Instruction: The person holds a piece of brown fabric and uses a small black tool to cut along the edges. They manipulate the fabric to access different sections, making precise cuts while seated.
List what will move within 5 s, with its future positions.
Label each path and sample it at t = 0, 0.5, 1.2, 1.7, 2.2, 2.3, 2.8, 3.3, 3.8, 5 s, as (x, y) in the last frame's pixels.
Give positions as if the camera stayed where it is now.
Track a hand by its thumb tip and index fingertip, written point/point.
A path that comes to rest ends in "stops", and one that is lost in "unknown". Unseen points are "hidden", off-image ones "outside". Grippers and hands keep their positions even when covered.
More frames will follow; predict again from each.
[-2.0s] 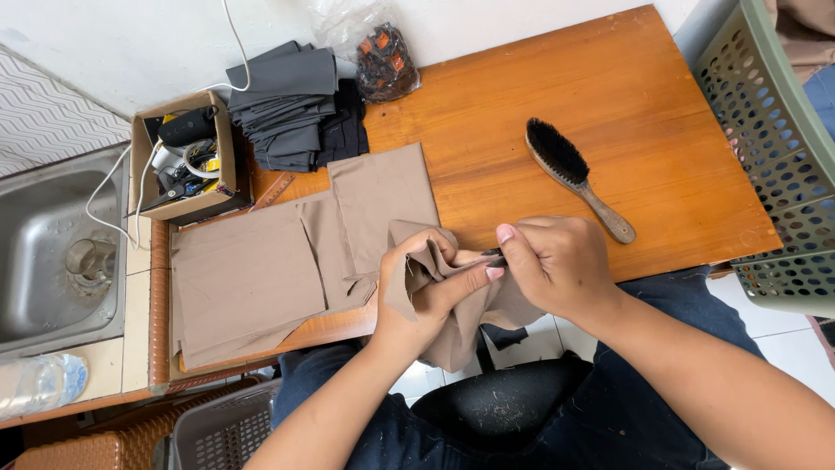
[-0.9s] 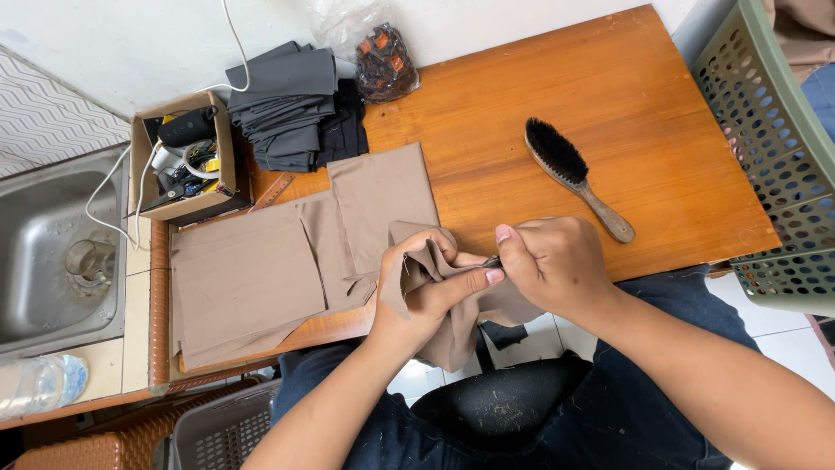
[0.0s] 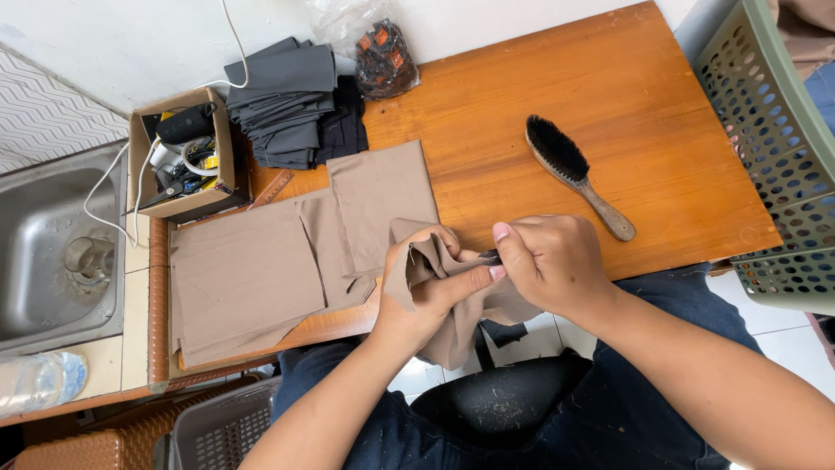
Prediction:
brown fabric piece: (463, 311) (462, 311) (464, 300) (466, 300) (467, 301) (466, 301) (466, 302) (468, 303) (467, 304) (452, 274)
small black thread snips: (493, 257) (492, 257) (501, 242) (494, 248) (493, 249) (492, 250) (499, 243) (490, 247) (490, 248) (542, 219)
left hand: (514, 277)/(469, 272) (517, 272)/(469, 270) (496, 253)/(453, 253) (494, 264)/(450, 264) (501, 266)/(456, 264) (500, 268)/(454, 263) (498, 267)/(455, 262) (499, 269)/(455, 263) (498, 270)/(452, 265) (389, 212)/(392, 205)
right hand: (505, 221)/(522, 273) (503, 219)/(522, 272) (506, 212)/(538, 271) (502, 217)/(526, 269) (501, 220)/(514, 273) (502, 217)/(518, 271) (506, 212)/(534, 265) (496, 218)/(518, 272) (498, 217)/(519, 271) (502, 240)/(502, 227)

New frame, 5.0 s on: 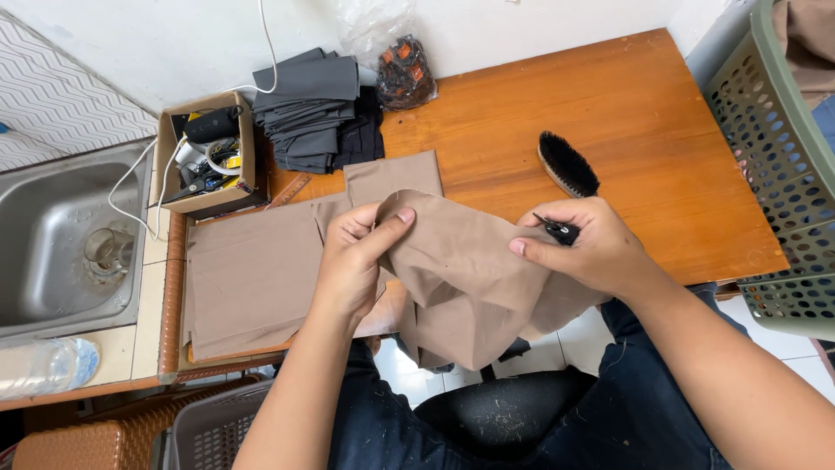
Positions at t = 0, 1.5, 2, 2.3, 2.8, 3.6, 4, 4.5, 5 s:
brown fabric piece: (470, 279) (498, 301) (491, 311) (494, 311) (492, 309) stops
small black thread snips: (560, 231) (559, 233) (512, 260) (512, 261) (508, 261) (507, 258) (506, 258) (506, 259) (510, 252)
left hand: (412, 217)/(416, 211) (492, 261)/(445, 249) (509, 276)/(462, 262) (513, 275)/(472, 264) (510, 275)/(470, 262) (513, 272)/(470, 260) (513, 274)/(471, 260) (516, 273)/(474, 262) (505, 259)/(477, 252)
right hand: (520, 250)/(520, 237) (555, 262)/(530, 236) (530, 218)/(554, 278) (529, 223)/(554, 277) (522, 224)/(547, 277) (520, 223)/(544, 278) (520, 221)/(531, 278) (517, 223)/(530, 278) (523, 214)/(542, 276)

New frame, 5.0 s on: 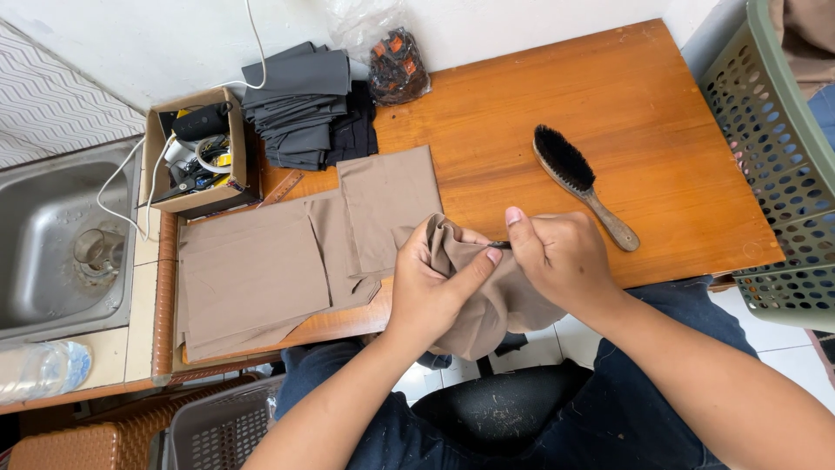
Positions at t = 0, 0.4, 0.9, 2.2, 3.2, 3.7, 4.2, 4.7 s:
left hand: (497, 253)/(469, 245) (490, 257)/(453, 251) (498, 260)/(459, 251) (497, 257)/(458, 234) stops
right hand: (515, 207)/(535, 269) (511, 212)/(543, 267) (512, 215)/(535, 270) (511, 216)/(525, 270) (509, 225)/(513, 273) (509, 228)/(512, 268) (506, 227)/(509, 270) (501, 230)/(508, 272)

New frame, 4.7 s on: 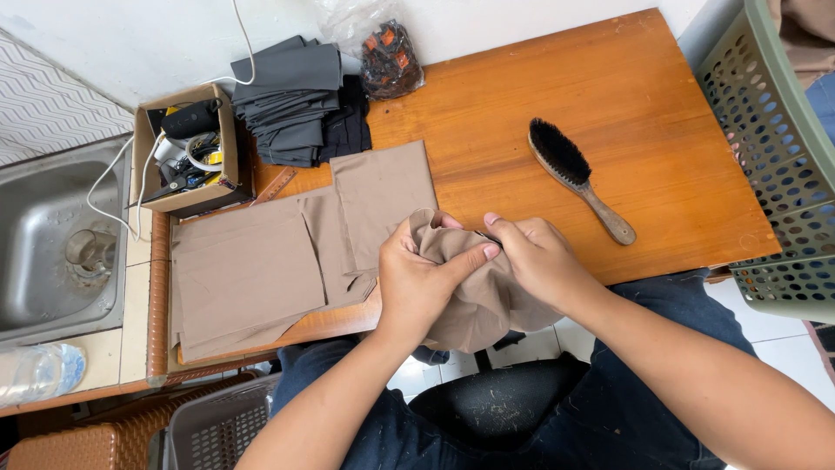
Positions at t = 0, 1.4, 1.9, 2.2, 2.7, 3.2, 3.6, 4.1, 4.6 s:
brown fabric piece: (480, 289) (457, 300) (455, 316) (453, 312) (473, 332) (476, 314) (469, 313) stops
small black thread snips: (491, 238) (516, 225) (585, 201) (513, 220) (504, 248) (499, 254) (490, 254) (488, 255) (503, 272)
left hand: (492, 250)/(456, 231) (389, 203)/(402, 203) (438, 255)/(425, 234) (426, 240)/(427, 221) (476, 270)/(464, 263) (474, 261)/(462, 266) (468, 267)/(456, 271) stops
right hand: (495, 226)/(502, 269) (479, 245)/(488, 247) (533, 171)/(531, 174) (496, 236)/(488, 201) (516, 216)/(497, 263) (502, 221)/(505, 286) (496, 231)/(505, 299) (496, 230)/(503, 302) (497, 223)/(489, 291)

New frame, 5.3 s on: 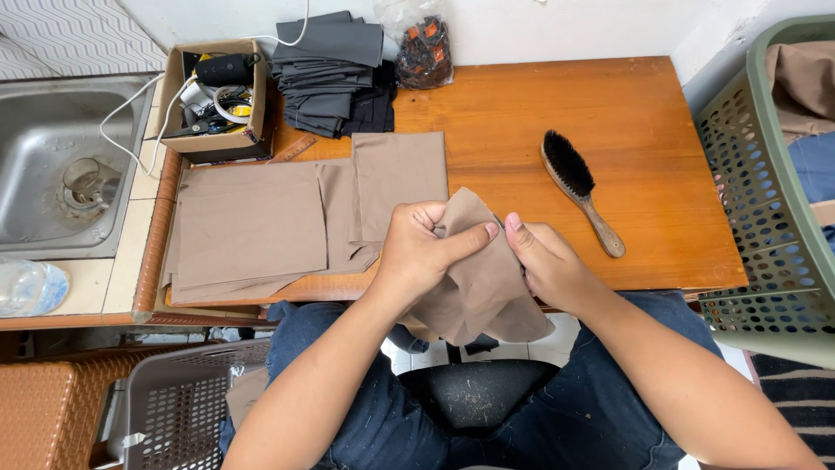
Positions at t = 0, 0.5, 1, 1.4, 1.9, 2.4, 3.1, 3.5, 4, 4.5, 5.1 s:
brown fabric piece: (479, 277) (479, 277) (481, 278) (481, 278) (481, 278) (484, 282) (485, 283) (487, 279) (490, 287) (487, 289) (483, 295)
small black thread snips: (523, 257) (523, 267) (520, 258) hidden hidden hidden hidden (502, 219) (514, 240) (525, 232) (539, 221)
left hand: (484, 236)/(476, 236) (485, 236)/(477, 236) (486, 237)/(478, 237) (488, 239)/(479, 237) (491, 239)/(481, 238) (497, 245)/(489, 240) (499, 243)/(493, 238) (486, 222)/(487, 225) (497, 230)/(495, 238) (497, 233)/(490, 242) (504, 266)/(486, 222)
right hand: (513, 213)/(509, 274) (513, 215)/(506, 276) (513, 212)/(503, 268) (511, 208)/(501, 264) (511, 209)/(500, 267) (514, 209)/(507, 258) (510, 208)/(495, 266) (519, 200)/(504, 260) (522, 206)/(513, 262) (512, 209)/(510, 269) (497, 240)/(498, 226)

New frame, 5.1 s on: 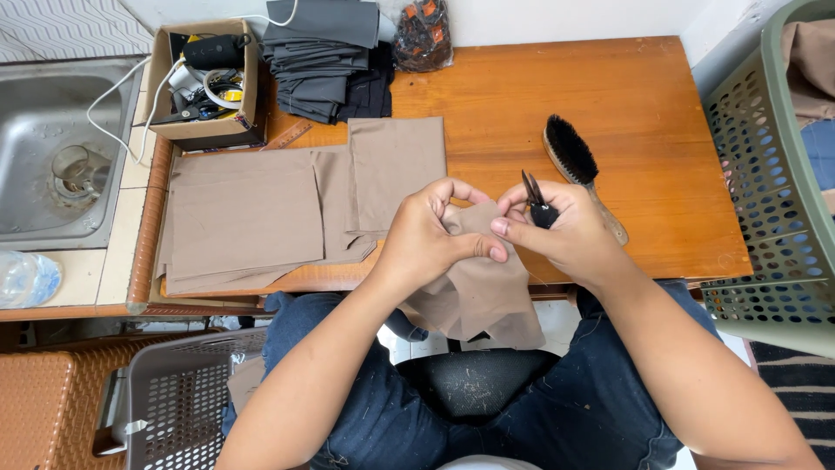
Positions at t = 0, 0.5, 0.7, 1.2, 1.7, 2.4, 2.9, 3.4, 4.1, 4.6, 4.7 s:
brown fabric piece: (480, 283) (478, 280) (476, 276) (465, 268) (467, 276) (470, 265) stops
small black thread snips: (539, 206) (541, 193) (560, 167) (530, 211) (531, 211) (566, 180) (560, 196) (560, 196) (531, 206) (546, 190) (546, 187)
left hand: (502, 253)/(483, 208) (503, 256)/(485, 194) (492, 240)/(478, 213) (461, 188)/(472, 197) (487, 258)/(448, 214) (486, 225)/(475, 214) (483, 224)/(479, 228) (482, 209)/(492, 217) (479, 205)/(489, 212) (486, 215)/(485, 218) (493, 210)/(494, 210)
right hand: (494, 226)/(496, 212) (498, 198)/(501, 195) (533, 163)/(520, 182) (493, 220)/(485, 221) (497, 220)/(492, 222) (529, 179)/(523, 180) (516, 188)/(512, 188) (540, 173)/(532, 185) (495, 209)/(493, 211) (516, 184)/(514, 196) (515, 179)/(512, 192)

